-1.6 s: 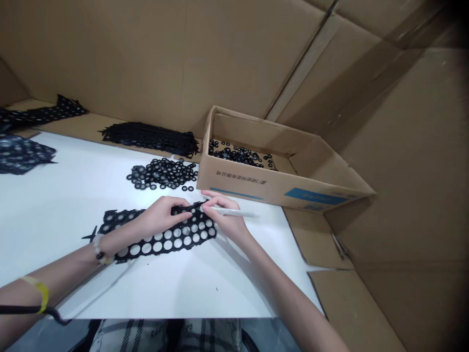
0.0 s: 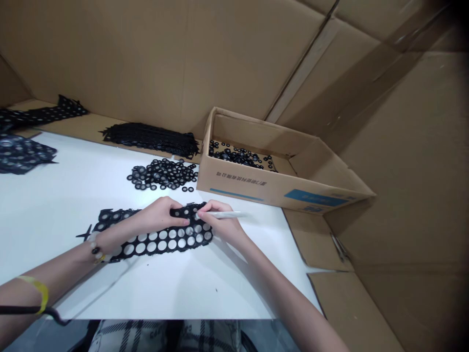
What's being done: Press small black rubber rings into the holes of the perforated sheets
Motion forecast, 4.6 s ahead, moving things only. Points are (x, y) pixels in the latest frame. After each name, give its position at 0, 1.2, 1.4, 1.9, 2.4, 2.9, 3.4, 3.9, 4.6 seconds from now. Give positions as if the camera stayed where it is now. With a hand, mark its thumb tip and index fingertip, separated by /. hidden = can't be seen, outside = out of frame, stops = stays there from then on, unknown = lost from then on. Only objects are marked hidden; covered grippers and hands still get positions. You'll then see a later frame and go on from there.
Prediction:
black perforated rubber sheet: (152, 233) (160, 230) (161, 230) (161, 229) stops
white pen-shaped tool: (221, 214) (232, 211) (225, 215) (223, 215) (219, 218) (223, 215) (225, 212) (220, 215) (215, 219)
left hand: (190, 221)/(175, 223) (188, 210)/(187, 214) (191, 217)/(191, 218) (191, 214)/(193, 214) (193, 216)/(194, 219) (188, 218)/(179, 221) (188, 213)/(174, 217) (187, 215)/(175, 219) (189, 214)/(180, 219)
right hand: (200, 213)/(201, 217) (211, 203)/(211, 209) (204, 209)/(205, 214) (203, 211)/(203, 214) (197, 213)/(197, 215) (200, 210)/(201, 214) (201, 208)/(202, 212) (198, 212)/(198, 215) (194, 213)/(193, 215)

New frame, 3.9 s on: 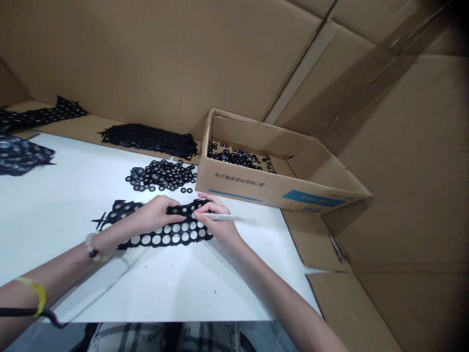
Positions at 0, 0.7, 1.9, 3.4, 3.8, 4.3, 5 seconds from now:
black perforated rubber sheet: (158, 226) (158, 228) (167, 230) stops
left hand: (186, 216)/(174, 220) (188, 215)/(179, 220) (189, 213)/(190, 214) (185, 219)/(176, 223) (183, 219)/(177, 222) (184, 218)/(175, 221) (183, 215)/(178, 219)

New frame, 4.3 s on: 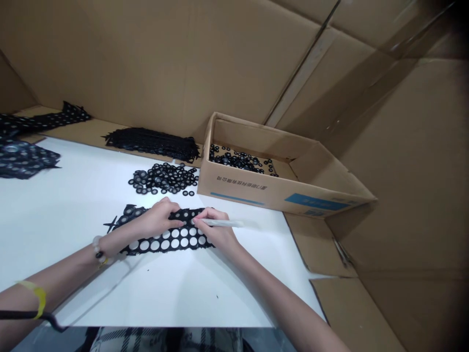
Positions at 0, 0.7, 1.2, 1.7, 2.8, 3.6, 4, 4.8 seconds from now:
black perforated rubber sheet: (169, 231) (170, 232) (168, 233) (167, 234) (166, 232) (180, 235) stops
left hand: (186, 221)/(177, 224) (185, 218)/(180, 222) (185, 218)/(180, 222) (185, 223)/(181, 222) (179, 219)/(170, 223) (187, 219)/(186, 221) stops
right hand: (196, 219)/(197, 223) (201, 212)/(204, 215) (194, 215)/(195, 218) (197, 214)/(197, 218) (196, 218)/(198, 224) (198, 214)/(199, 218) (197, 215)/(199, 221) (193, 217)/(193, 221)

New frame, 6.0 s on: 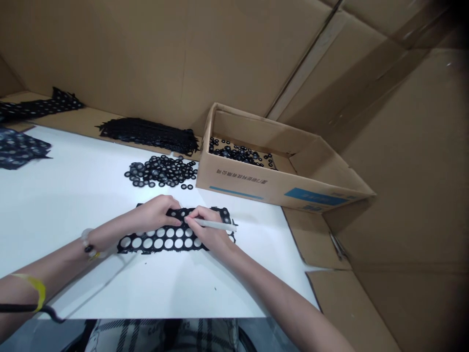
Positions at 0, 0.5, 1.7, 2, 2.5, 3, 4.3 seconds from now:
black perforated rubber sheet: (177, 230) (177, 230) (186, 232) (186, 232) (186, 232) (186, 232) (182, 230)
white pen-shaped tool: (210, 224) (222, 215) (219, 213) (227, 206) (224, 207) (223, 206) (220, 221)
left hand: (184, 221)/(176, 224) (177, 214)/(166, 217) (177, 184)/(184, 190) (147, 154)/(190, 177) (155, 168)/(145, 211) (170, 193)/(144, 206) (189, 212)/(188, 214)
right hand: (188, 219)/(190, 225) (199, 207)/(201, 214) (198, 207)/(201, 215) (210, 197)/(213, 206) (212, 196)/(210, 205) (224, 192)/(214, 205) (200, 212)/(208, 208)

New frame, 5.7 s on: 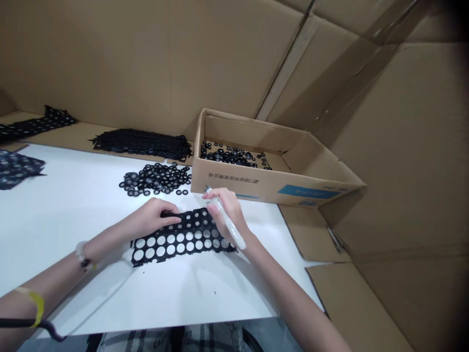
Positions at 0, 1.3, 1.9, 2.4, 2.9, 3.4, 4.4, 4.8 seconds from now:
white pen-shaped tool: (227, 220) (210, 218) (206, 221) (203, 222) (205, 219) (206, 220) stops
left hand: (182, 219)/(178, 223) (177, 227)/(170, 227) (175, 220)/(169, 224) (175, 220)/(165, 224) (174, 222)/(169, 225) (172, 219)/(171, 222) (174, 226)/(167, 225) (175, 227)/(168, 226)
right hand: (207, 207)/(207, 203) (192, 214)/(189, 207) (189, 220)/(187, 221) (187, 220)/(185, 222) (187, 218)/(186, 219) (188, 218)/(188, 219) (188, 221)/(189, 224) (188, 222)/(188, 225)

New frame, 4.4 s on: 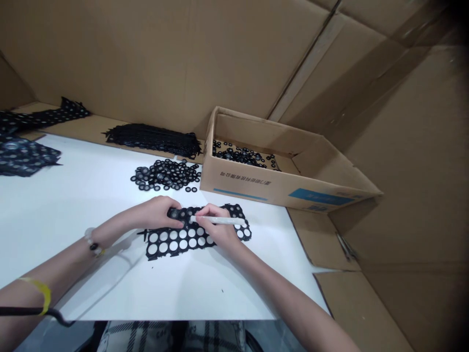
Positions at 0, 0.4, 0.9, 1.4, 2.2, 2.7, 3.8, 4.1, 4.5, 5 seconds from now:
black perforated rubber sheet: (197, 230) (196, 228) (197, 228) (205, 227) (200, 227) (206, 234) stops
white pen-shaped tool: (216, 220) (217, 221) (211, 225) (227, 217) (223, 211) (226, 209) (219, 220) (217, 219) (221, 219) (216, 224)
right hand: (198, 218)/(199, 221) (198, 219)/(197, 222) (194, 220)/(192, 223) (211, 214)/(209, 218) (205, 207)/(205, 212) (212, 204)/(211, 209) (201, 215)/(202, 219) (199, 215)/(199, 219) (202, 214)/(202, 219) (198, 221)/(199, 227)

